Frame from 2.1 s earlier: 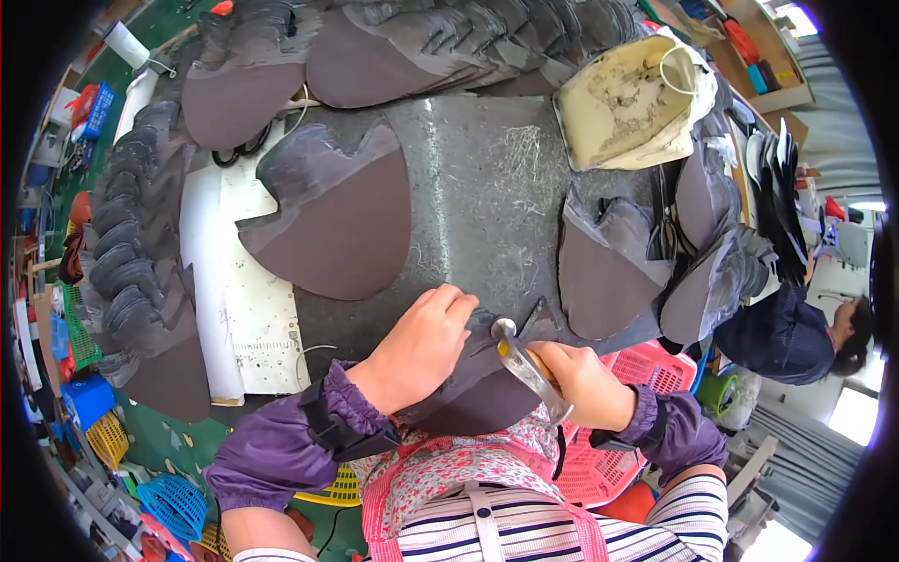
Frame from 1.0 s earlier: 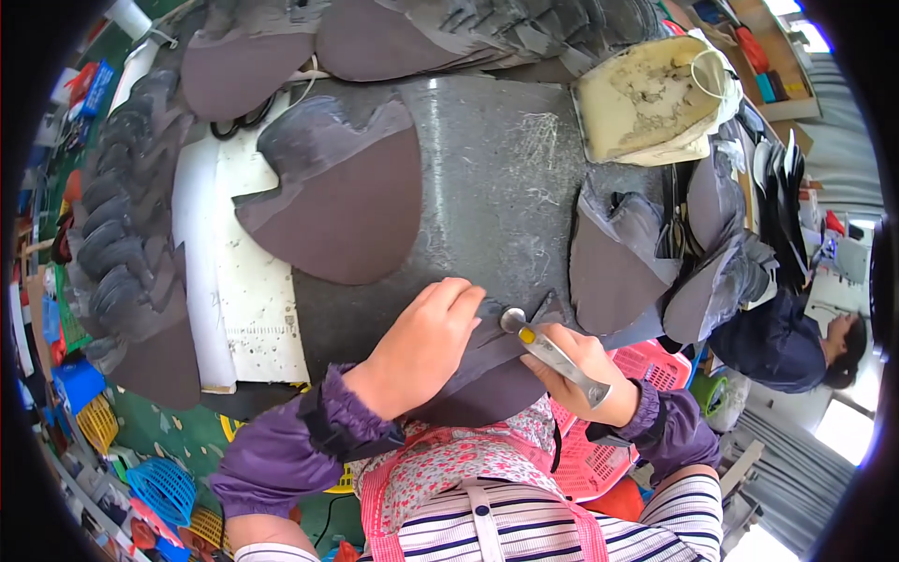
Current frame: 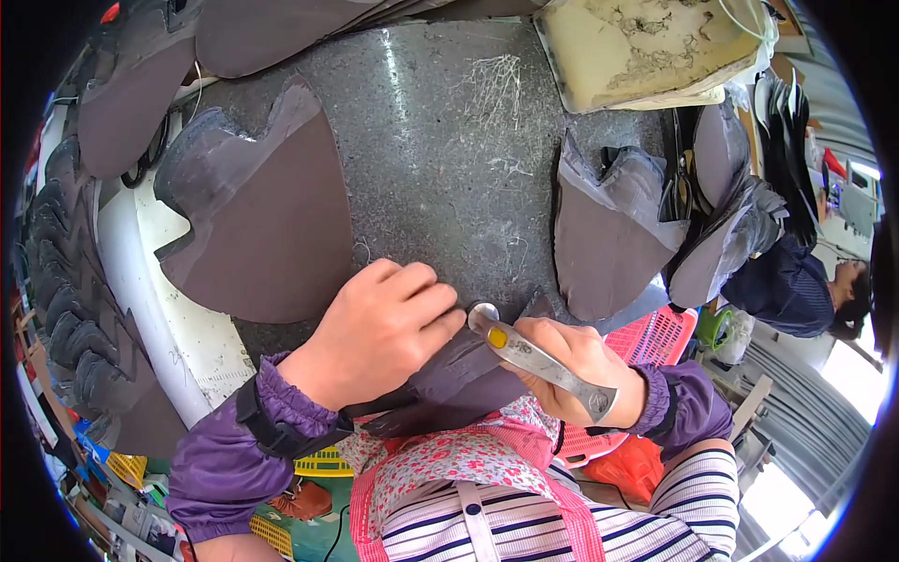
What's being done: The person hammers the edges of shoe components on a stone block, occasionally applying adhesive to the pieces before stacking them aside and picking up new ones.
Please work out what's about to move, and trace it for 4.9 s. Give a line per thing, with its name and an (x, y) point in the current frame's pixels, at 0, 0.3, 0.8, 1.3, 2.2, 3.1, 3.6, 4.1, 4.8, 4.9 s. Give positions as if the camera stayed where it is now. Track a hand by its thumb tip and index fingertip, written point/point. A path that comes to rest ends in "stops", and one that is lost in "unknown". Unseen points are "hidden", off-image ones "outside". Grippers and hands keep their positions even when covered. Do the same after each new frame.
claw hammer with wooden handle: (531, 357) (528, 361) (523, 355) (510, 357) (500, 368) (484, 376) (479, 380) (474, 384) (476, 372) (469, 360)
dark brown leather shoe upper: (452, 382) (453, 385) (454, 385) (457, 387) (462, 391) (450, 399) (454, 402) (453, 403) (462, 396) (453, 393)
left hand: (429, 342)/(448, 323) (433, 350)/(444, 326) (427, 342)/(430, 314) (424, 350)/(426, 325) (423, 373)/(421, 350) (402, 390)/(397, 359) (410, 386)/(397, 367) (415, 392)/(407, 377) (421, 405)/(413, 382) (421, 410)/(418, 386)
right hand: (514, 368)/(511, 337) (513, 369)/(511, 340) (502, 364)/(500, 342) (508, 362)/(498, 338) (511, 377)/(486, 343) (500, 383)/(470, 353) unknown

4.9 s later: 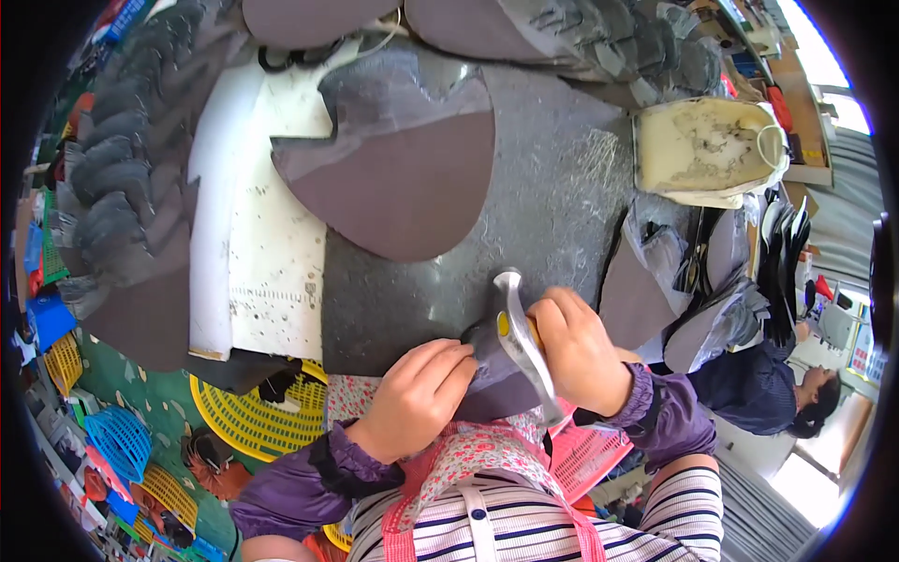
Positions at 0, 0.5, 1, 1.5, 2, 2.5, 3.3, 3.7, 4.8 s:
claw hammer with wooden handle: (523, 347) (645, 302) (609, 334) (547, 367) (558, 352) (557, 353) (536, 358) (524, 363) (507, 365)
dark brown leather shoe upper: (494, 377) (592, 337) (636, 298) stops
dark brown leather shoe upper: (393, 157) (397, 173) (492, 365) (477, 373) (474, 369) (484, 371) (476, 370) (475, 376) (471, 383)
left hand: (462, 386)/(469, 361) (365, 88)/(348, 72) (457, 326)/(462, 303) (488, 321)/(504, 301) (473, 316)/(492, 302) (474, 332)/(491, 315) (460, 336)/(471, 309) (455, 344)/(468, 321) (438, 362)/(439, 336)
right hand: (535, 337)/(537, 317) (642, 310)/(652, 293) (586, 345)/(594, 312) (545, 386)/(545, 338) (538, 362)/(541, 331) (535, 358)/(541, 329) (543, 364)/(533, 325) (531, 366)/(521, 329) (516, 371)/(502, 337)

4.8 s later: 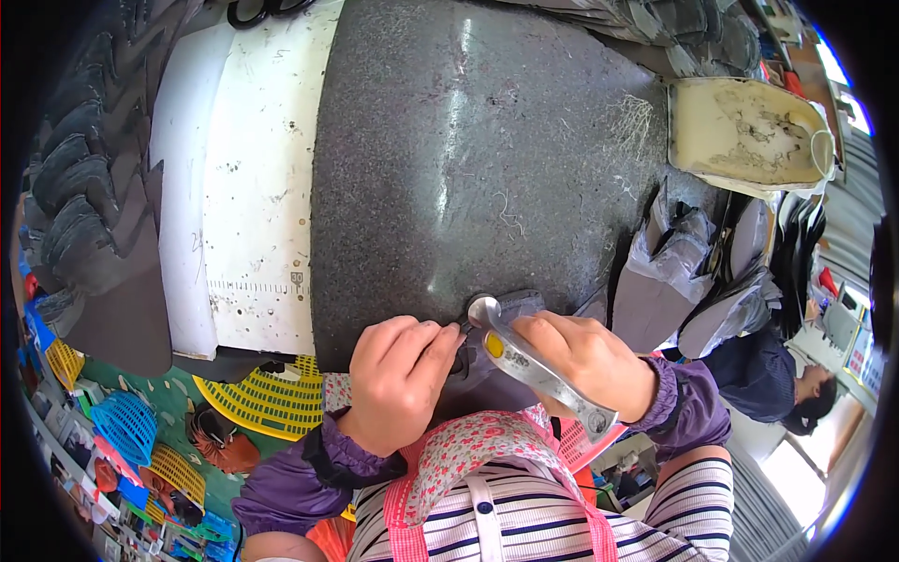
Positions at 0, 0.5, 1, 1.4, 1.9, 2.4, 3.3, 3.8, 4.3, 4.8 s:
claw hammer with wooden handle: (523, 362) (517, 368) (522, 365) (518, 370) (522, 367) (531, 336) (702, 295) (710, 317) (664, 348) (611, 383)
dark brown leather shoe upper: (480, 377) (480, 384) (483, 380) (488, 383) (486, 386) (501, 361) hidden hidden hidden hidden
stack of dark brown leather shoe uppers: hidden hidden hidden hidden hidden hidden outside outside (436, 251) (373, 111)
dark brown leather shoe upper: hidden hidden hidden hidden hidden hidden hidden hidden (498, 428) (518, 405)
left hand: (445, 355)/(446, 327) (450, 359)/(452, 335) (445, 363)/(442, 332) (450, 358)/(456, 337) (460, 379)/(460, 357) (465, 377)/(467, 350) unknown
right hand: (532, 368)/(519, 331) (528, 373)/(510, 336) (528, 369)/(512, 333) (527, 371)/(510, 339) (527, 372)/(513, 340) (541, 341)/(534, 307) (696, 300)/(707, 284) (691, 306)/(709, 288) (576, 324)/(652, 275) (557, 396)/(605, 358)

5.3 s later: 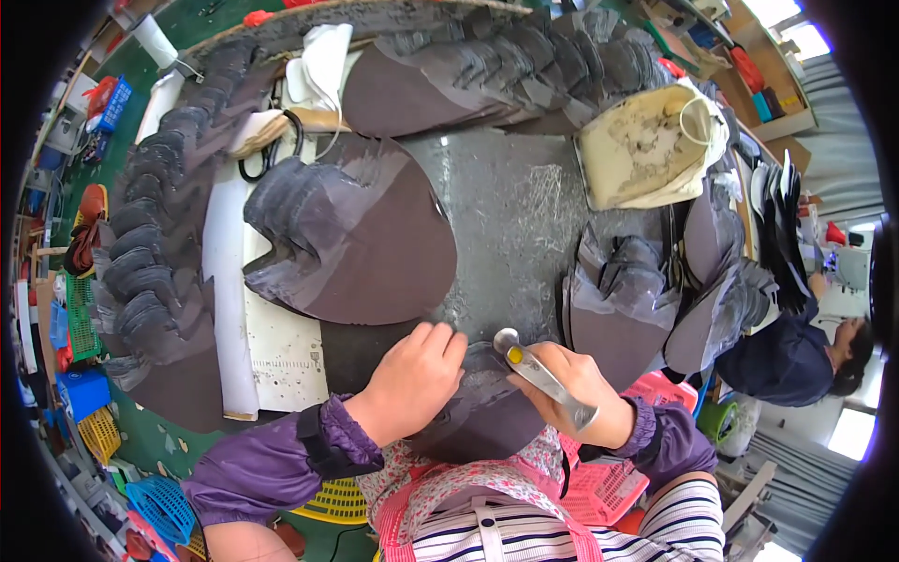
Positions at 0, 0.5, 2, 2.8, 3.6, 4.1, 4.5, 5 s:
claw hammer with wooden handle: (537, 374) (534, 392) (520, 394) (495, 405) (490, 409) (486, 412) (489, 414) (481, 384)
dark brown leather shoe upper: (475, 410) (480, 398) (464, 390) (451, 406) (449, 418) stops
left hand: (458, 369)/(462, 351) (463, 367)/(477, 353) (446, 392)/(455, 365) (434, 407)/(439, 382) (434, 419)/(433, 395) (438, 433)/(438, 407) (454, 437)/(448, 411) (420, 389)/(419, 358)
right hand: (511, 388)/(523, 362) (516, 404)/(518, 377) (525, 401)/(509, 370) (506, 407)/(494, 384) unknown

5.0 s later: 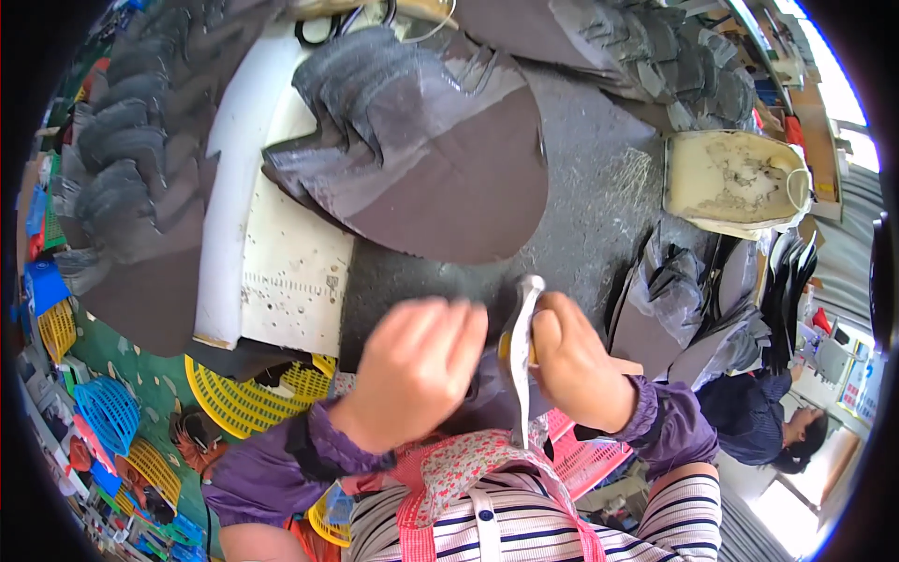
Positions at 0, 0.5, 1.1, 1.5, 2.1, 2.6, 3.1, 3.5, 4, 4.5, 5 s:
claw hammer with wooden handle: (520, 354) (691, 302) (649, 341) (621, 271) (586, 268) (562, 275) (560, 280) (557, 292) (544, 312) (569, 329) (569, 329)
stack of dark brown leather shoe uppers: (410, 143) (410, 143) (424, 156) (429, 184) (431, 182) (402, 177) (407, 170) stops
dark brown leather shoe upper: (492, 393) (651, 315) (685, 314) stops
dark brown leather shoe upper: (435, 162) (435, 162) (438, 184) (435, 216) (461, 244) (402, 222) (406, 218) (404, 219) stops
left hand: (459, 348)/(469, 311) (407, 101)/(391, 69) (404, 125)/(392, 96) (413, 136)/(413, 110) (477, 188)/(472, 147) (470, 310)/(459, 297) (467, 304)/(465, 291) (465, 300)/(465, 289) (465, 301)/(465, 289) (442, 289)/(438, 270) (461, 294)/(453, 280)
right hand: (531, 348)/(540, 334) (693, 311)/(703, 301) (637, 329)/(652, 312) (569, 264)/(578, 234) (521, 276)/(541, 248) (492, 281)/(513, 263) (552, 297)/(574, 284) (549, 310)/(573, 295) (532, 302)/(551, 292) (500, 305)/(487, 277) (486, 284)/(480, 263)

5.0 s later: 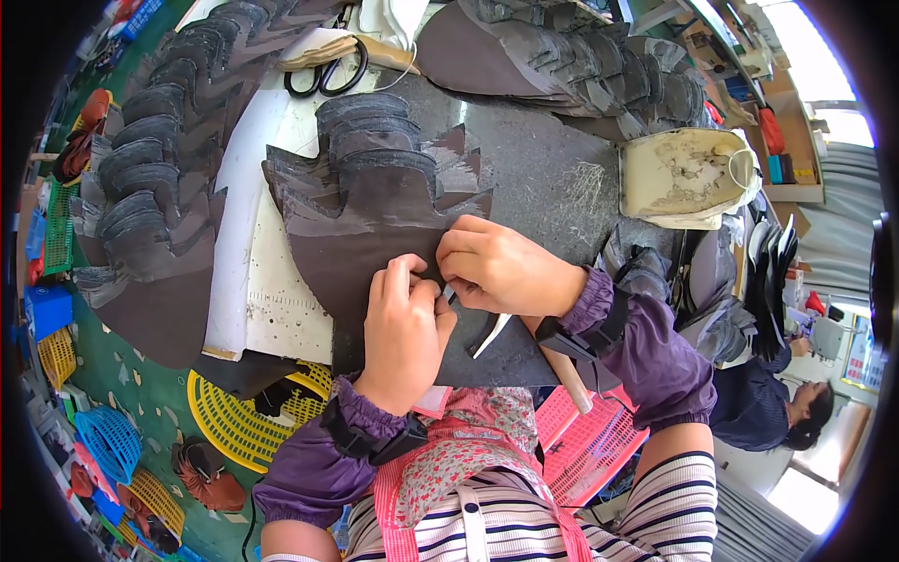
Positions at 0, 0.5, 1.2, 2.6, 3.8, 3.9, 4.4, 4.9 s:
claw hammer with wooden handle: (531, 323) (531, 323) (531, 323) (531, 323) (666, 348) (644, 332) (551, 351) (566, 345)
stack of dark brown leather shoe uppers: (379, 200) (379, 200) (379, 200) (379, 200) (379, 200) (379, 200) (371, 193) (340, 166)
dark brown leather shoe upper: (385, 239) (388, 238) (390, 236) (398, 243) (464, 297) (466, 326) (487, 390) (491, 375)
left hand: (440, 304)/(431, 292) (436, 297)/(428, 288) (441, 297)/(436, 294) (448, 308)/(442, 296) (437, 249)/(430, 217) (456, 283)/(458, 253) (356, 172)/(324, 116) (464, 332)/(464, 310)
right hand: (461, 294)/(453, 276) (469, 298)/(455, 277) (470, 301)/(469, 281) (482, 312)/(472, 297) (597, 345)/(617, 317) (555, 318)/(581, 289) (515, 355)/(535, 331) (534, 346)/(551, 318)

